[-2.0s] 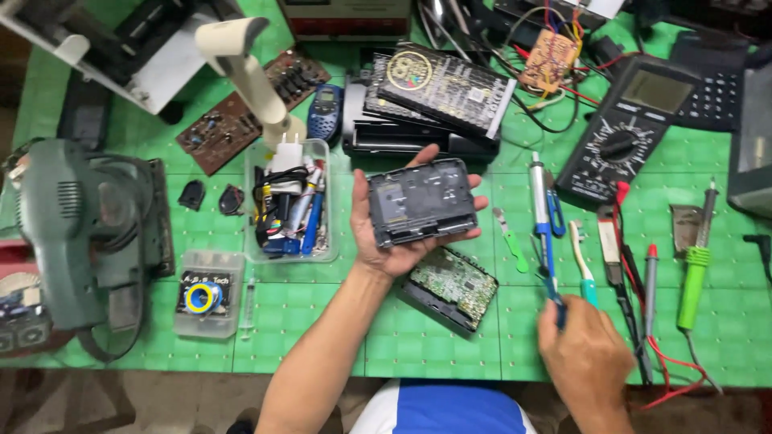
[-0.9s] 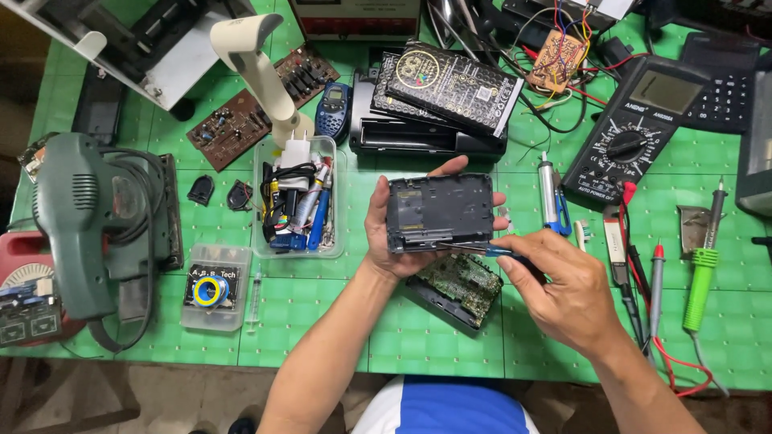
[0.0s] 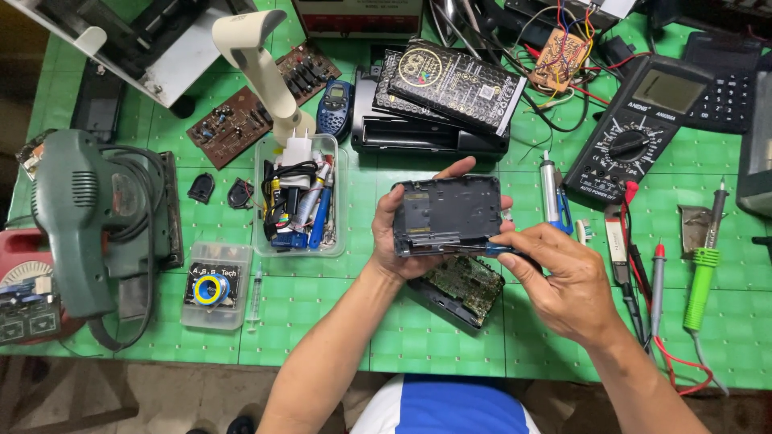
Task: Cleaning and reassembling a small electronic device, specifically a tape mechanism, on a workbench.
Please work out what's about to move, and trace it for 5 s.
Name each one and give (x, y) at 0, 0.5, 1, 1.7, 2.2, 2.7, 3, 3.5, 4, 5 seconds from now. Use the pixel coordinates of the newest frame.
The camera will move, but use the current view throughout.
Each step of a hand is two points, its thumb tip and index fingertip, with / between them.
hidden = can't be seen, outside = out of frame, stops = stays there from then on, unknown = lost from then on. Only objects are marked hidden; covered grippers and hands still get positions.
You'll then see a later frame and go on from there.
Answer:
dark gray plastic back cover: (448, 215) (450, 216) (451, 216) (453, 216) (453, 216) (439, 204) (435, 200) (450, 208) (486, 204) (493, 182)
blue-handled screwdriver: (490, 250) (487, 248) (480, 247) (476, 249) (477, 249) (553, 266) (574, 309) (581, 311) (522, 250) (527, 246)
left hand: (403, 187)/(475, 160) (405, 189)/(477, 160) (407, 187)/(480, 161) (410, 187)/(482, 161) (411, 191)/(479, 155) (380, 172)/(458, 155) (371, 168)/(450, 151) (391, 169)/(472, 156) (433, 181)/(483, 194) (468, 203)/(470, 189)
right hand: (502, 257)/(495, 237) (500, 257)/(491, 240) (493, 257)/(484, 240) (489, 257)/(485, 243) (491, 252)/(484, 241) (562, 279)/(556, 255) (582, 323)/(586, 308) (567, 320)/(577, 299) (508, 251)/(513, 229) (517, 250)/(523, 246)

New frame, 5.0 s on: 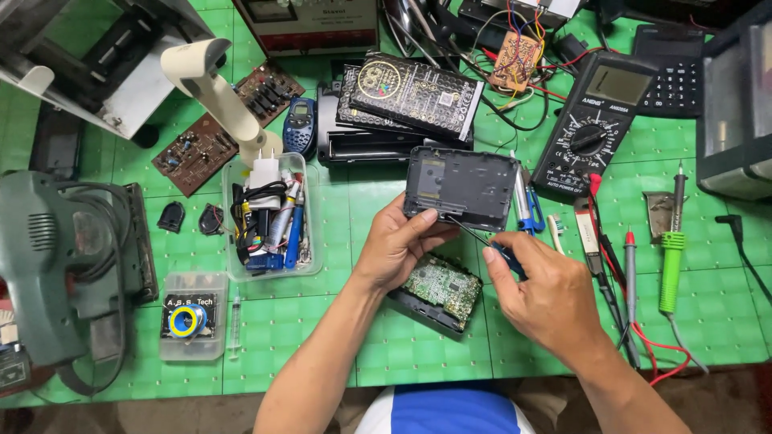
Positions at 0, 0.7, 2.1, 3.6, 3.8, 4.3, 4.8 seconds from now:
dark gray plastic back cover: (460, 188) (460, 188) (461, 189) (458, 185) (458, 183) (456, 183) (441, 177)
blue-handled screwdriver: (497, 248) (504, 249) (496, 248) (497, 240) (498, 239) (490, 243) (535, 261)
left hand: (437, 211)/(438, 196) (439, 211)/(437, 199) (439, 211)/(436, 197) (428, 200)/(435, 194) (435, 204)/(438, 194) (436, 208)/(433, 195) (423, 204)/(422, 183)
right hand: (488, 254)/(493, 249) (496, 247)/(489, 253) (484, 245)/(483, 244) (496, 243)/(491, 248) (495, 238)/(488, 247) (487, 243)/(482, 248) (534, 269)/(532, 258)

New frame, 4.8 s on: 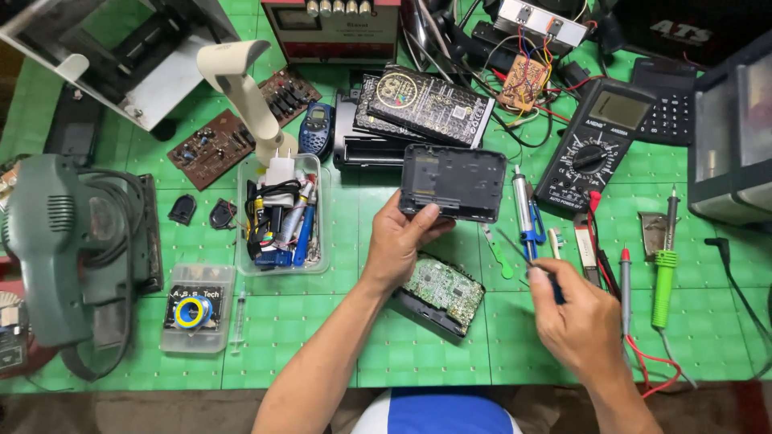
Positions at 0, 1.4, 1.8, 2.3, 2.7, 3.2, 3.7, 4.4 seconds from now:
dark gray plastic back cover: (452, 183) (480, 213) (474, 218) (460, 225) (451, 220) (444, 222) (436, 231) (436, 229)
blue-handled screwdriver: (538, 269) hidden hidden hidden hidden (559, 302) stops
left hand: (434, 208)/(433, 188) (440, 214)/(439, 182) (439, 212)/(438, 174) (442, 243)/(433, 163) (429, 244)/(426, 157) (407, 206)/(422, 161) (413, 209)/(423, 183) (406, 208)/(415, 186)
right hand: (537, 276)/(534, 266) (555, 226)/(496, 220) (532, 249)/(491, 229) (477, 275)/(496, 215) (454, 276)/(496, 209) (446, 273)/(494, 206) (448, 278)/(486, 213) (444, 270)/(484, 202)

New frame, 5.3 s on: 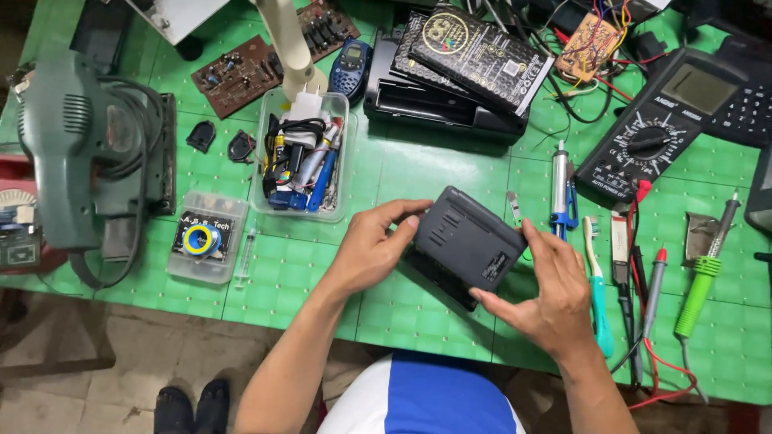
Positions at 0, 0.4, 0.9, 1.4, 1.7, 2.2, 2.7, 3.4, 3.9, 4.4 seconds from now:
dark gray plastic back cover: (470, 240) (482, 230) (451, 269) (435, 317) (433, 317) (438, 319) (437, 317) (426, 304) (426, 292) (426, 303)
left hand: (414, 217)/(429, 201) (444, 256)/(438, 203) (443, 254)/(456, 218) (412, 243)/(424, 248) (383, 253)/(403, 253) (390, 339)/(402, 265) (414, 329)/(412, 273) (404, 317)/(397, 264) (408, 316)/(396, 261) (412, 329)/(397, 271)
right hand: (476, 288)/(528, 223) (471, 282)/(547, 232) (492, 308)/(515, 241) (470, 369)/(465, 294) (468, 370)/(467, 299) (468, 354)/(476, 298) (471, 351)/(474, 299) (492, 345)/(495, 287) (489, 332)/(490, 288) (495, 335)/(490, 295)

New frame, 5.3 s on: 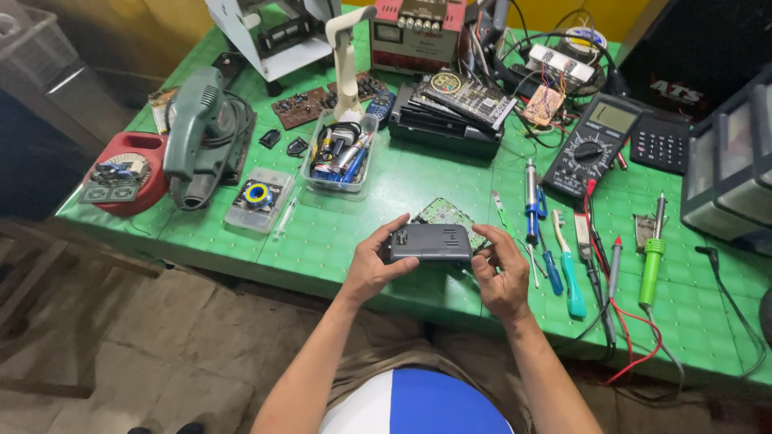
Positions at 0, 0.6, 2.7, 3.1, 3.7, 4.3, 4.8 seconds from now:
dark gray plastic back cover: (431, 244) (436, 250) (436, 237) (423, 258) (482, 202) (488, 196) (461, 215)
left hand: (417, 262)/(406, 214) (418, 267)/(426, 211) unknown
right hand: (476, 255)/(476, 228) (450, 298)/(460, 238) (446, 247)/(448, 240) (459, 233)/(455, 217) (481, 230)/(514, 194) (485, 229)/(526, 188) (463, 246)/(497, 204)

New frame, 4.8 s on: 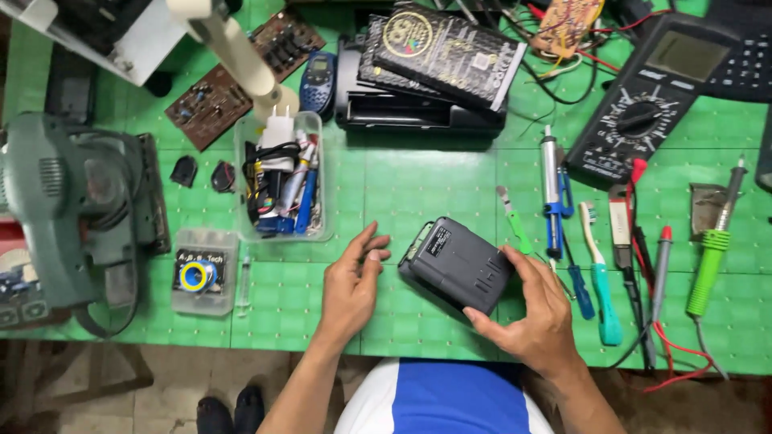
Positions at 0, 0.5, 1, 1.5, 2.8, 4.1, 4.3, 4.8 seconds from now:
dark gray plastic back cover: (461, 265) (450, 264) (451, 268) (464, 258) (449, 239) (455, 238) stops
tape player body with green circuit board: (439, 275) (441, 280) (446, 286) (462, 275) (448, 248) (458, 248) stops
left hand: (376, 253)/(375, 222) (399, 249)/(400, 225) (404, 248)/(408, 230) (421, 243)/(433, 226) (406, 234)/(400, 197) (407, 230)/(406, 191) stops
right hand: (469, 306)/(508, 249) (454, 305)/(488, 251) (462, 311)/(483, 241) (485, 309)/(490, 215) (472, 273)/(468, 232) (469, 276)/(472, 230) (471, 277)/(475, 227) (467, 280)/(471, 235)

